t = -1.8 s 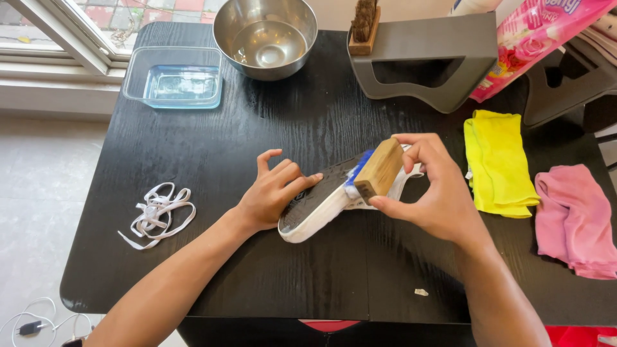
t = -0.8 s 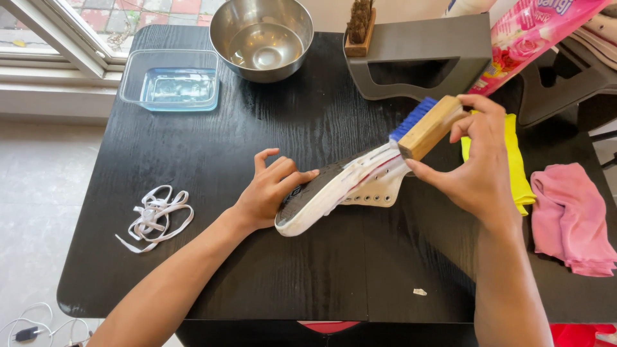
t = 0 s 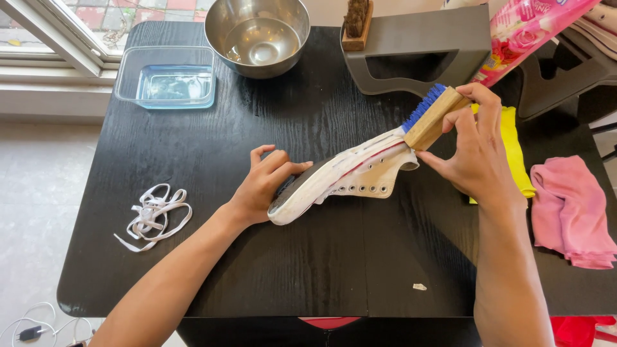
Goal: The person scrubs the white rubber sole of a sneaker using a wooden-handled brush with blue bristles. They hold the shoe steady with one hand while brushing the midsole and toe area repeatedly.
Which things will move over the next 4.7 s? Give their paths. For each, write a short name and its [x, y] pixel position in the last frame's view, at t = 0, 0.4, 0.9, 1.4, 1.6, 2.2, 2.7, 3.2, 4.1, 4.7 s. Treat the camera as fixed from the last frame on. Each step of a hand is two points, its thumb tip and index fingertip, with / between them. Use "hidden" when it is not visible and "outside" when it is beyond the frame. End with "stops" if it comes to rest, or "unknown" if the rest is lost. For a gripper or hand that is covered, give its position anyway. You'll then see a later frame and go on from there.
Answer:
white canvas sneaker: [347, 173] [348, 177] [345, 181] [349, 183] [344, 186] [349, 186] [345, 188] [337, 195] [343, 186] [337, 190]
wooden brush with blue bristles: [432, 118] [444, 117] [412, 135] [430, 127] [389, 147] [422, 128] [397, 141] [370, 164] [397, 148] [373, 167]
left hand: [305, 195]/[307, 167] [305, 189]/[308, 169] [308, 192]/[310, 173] [307, 188]/[311, 174] [309, 191]/[311, 178] [311, 192]/[313, 180] [309, 192]/[314, 180] [308, 190]/[313, 181] [307, 186]/[311, 176] [307, 188]/[311, 175]
right hand: [421, 152]/[449, 131] [434, 139]/[480, 114] [403, 158]/[446, 128] [411, 144]/[457, 125] [375, 174]/[419, 143] [405, 148]/[451, 131] [382, 163]/[427, 141] [365, 192]/[403, 161] [385, 173]/[424, 149] [371, 197]/[400, 167]

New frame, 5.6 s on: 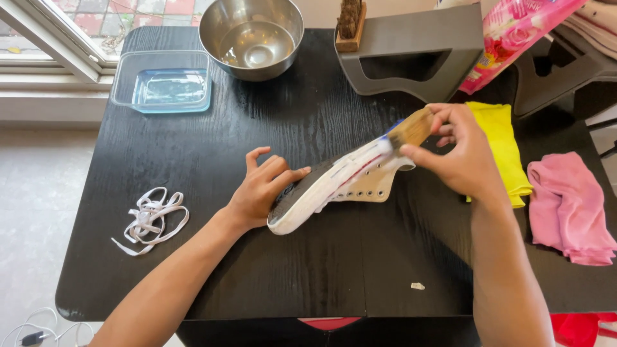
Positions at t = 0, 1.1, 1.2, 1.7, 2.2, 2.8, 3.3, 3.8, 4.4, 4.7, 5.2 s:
white canvas sneaker: [344, 179] [344, 177] [345, 178] [344, 177] [345, 182] [341, 184] [337, 189] [338, 188] [329, 191] [328, 191] [338, 187]
wooden brush with blue bristles: [409, 131] [421, 116] [422, 116] [433, 118] [431, 119] [411, 127] [378, 150] [395, 137] [365, 163] [363, 163] [387, 144]
right hand: [404, 150]/[438, 134] [410, 149]/[439, 132] [413, 153]/[440, 134] [424, 153]/[447, 138] [429, 132]/[460, 117] [393, 145]/[441, 131] [367, 176]/[411, 151] [380, 160]/[426, 141] [361, 190]/[405, 164] [357, 187]/[399, 164] [374, 168]/[419, 147]

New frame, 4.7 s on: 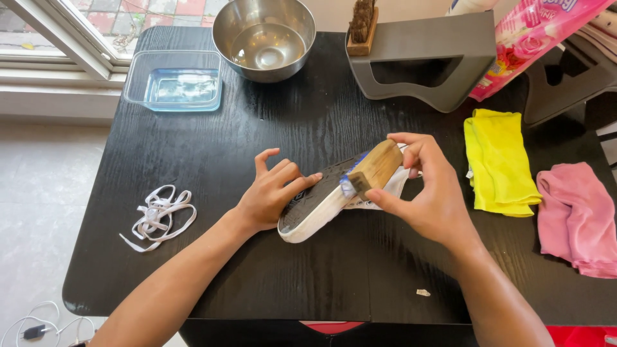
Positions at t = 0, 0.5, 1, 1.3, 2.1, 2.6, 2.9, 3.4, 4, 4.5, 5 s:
white canvas sneaker: [336, 195] [346, 191] [348, 187] [342, 187] [342, 188] [344, 189] [347, 186] stops
wooden brush with blue bristles: [373, 168] [397, 150] [418, 138] [387, 160] [383, 156] [385, 154] [399, 140] [425, 127] [425, 129] [431, 127] [418, 139]
left hand: [311, 190]/[316, 180] [312, 191]/[317, 181] [312, 192]/[315, 179] [310, 190]/[314, 177] [311, 196]/[313, 177] [309, 192]/[314, 178] [311, 195]/[313, 178] [312, 200]/[312, 177] [310, 197]/[312, 177] [310, 199]/[311, 177] [309, 203]/[310, 176]
right hand: [367, 192]/[409, 170] [383, 173]/[429, 154] [403, 157]/[446, 145] [377, 182]/[421, 162] [374, 180]/[417, 161] [375, 176]/[418, 158] [383, 160]/[427, 148] [433, 123]/[451, 126] [433, 128]/[453, 127] [419, 139]/[459, 132] [412, 157]/[446, 144]

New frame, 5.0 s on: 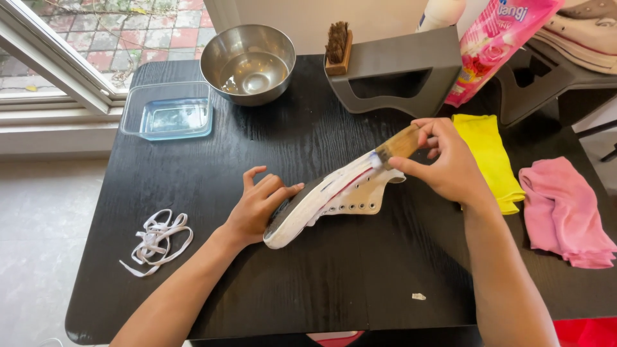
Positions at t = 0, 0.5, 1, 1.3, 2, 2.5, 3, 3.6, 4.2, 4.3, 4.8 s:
white canvas sneaker: [337, 194] [335, 191] [334, 187] [334, 187] [336, 187] [337, 190] [337, 193] [328, 202] [333, 201] [329, 204] [328, 205]
wooden brush with blue bristles: [397, 146] [396, 134] [403, 128] [408, 127] [418, 131] [417, 133] [409, 134] [359, 168] [385, 156] [367, 169] [359, 172]
right hand: [392, 163]/[424, 148] [387, 170]/[422, 144] [398, 164]/[426, 144] [400, 162]/[427, 139] [410, 161]/[435, 137] [411, 141]/[444, 127] [393, 150]/[433, 132] [354, 192]/[386, 167] [375, 179]/[407, 155] [361, 195]/[390, 168] [357, 198]/[386, 173]

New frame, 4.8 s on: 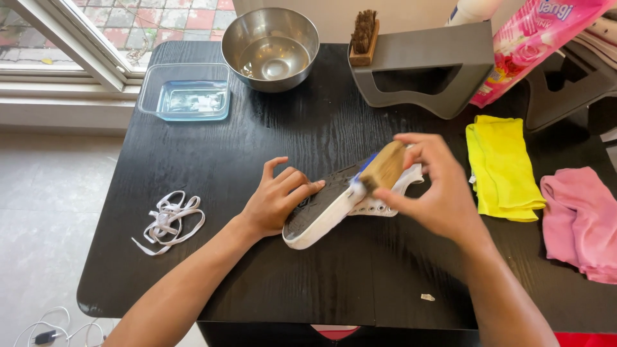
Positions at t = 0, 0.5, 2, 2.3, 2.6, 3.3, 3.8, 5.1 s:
white canvas sneaker: [344, 200] [337, 201] [343, 186] [344, 185] [335, 188] [316, 176] [322, 166] [344, 151]
wooden brush with blue bristles: [380, 169] [369, 180] [357, 170] [346, 178] [361, 176] [336, 176] [356, 139] [275, 195]
left hand: [313, 195]/[320, 188] [312, 192]/[320, 182] [325, 200]/[320, 177] [323, 199]/[318, 175] [322, 198]/[317, 176] [308, 193]/[298, 174] [303, 190]/[297, 171] [301, 176]/[298, 170]
right hand: [376, 194]/[409, 172] [366, 214]/[396, 180] [350, 202]/[361, 156] [334, 218]/[349, 161] [359, 213]/[380, 151] [323, 207]/[342, 179] [344, 165]/[354, 147] [262, 233]/[261, 202]

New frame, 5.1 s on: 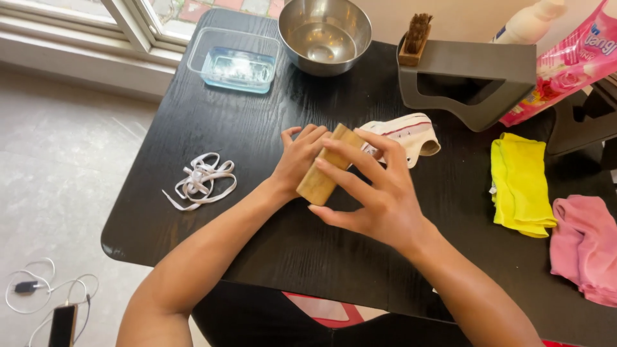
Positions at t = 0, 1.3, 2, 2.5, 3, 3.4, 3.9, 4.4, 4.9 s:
white canvas sneaker: [384, 140] [374, 145] [373, 140] [381, 135] [368, 150] [372, 156] [364, 168] [371, 168] [362, 173]
wooden brush with blue bristles: [330, 164] [361, 128] [377, 119] [324, 164] [390, 121] [419, 122] [403, 136] [433, 123] [402, 150]
left hand: [338, 157]/[334, 152] [340, 161]/[327, 151] [334, 162]/[327, 152] [334, 153]/[330, 151] [340, 168]/[336, 155] [343, 176]/[337, 157] [347, 180]/[341, 158] [345, 180]/[343, 159] [344, 176]/[346, 155]
right hand: [308, 198]/[318, 166] [339, 154]/[362, 120] [353, 149]/[397, 111] [308, 206]/[321, 163] [374, 145]/[395, 107] [408, 135]/[425, 107] [394, 155]/[402, 119] [417, 140]/[433, 110] [391, 177]/[400, 139]

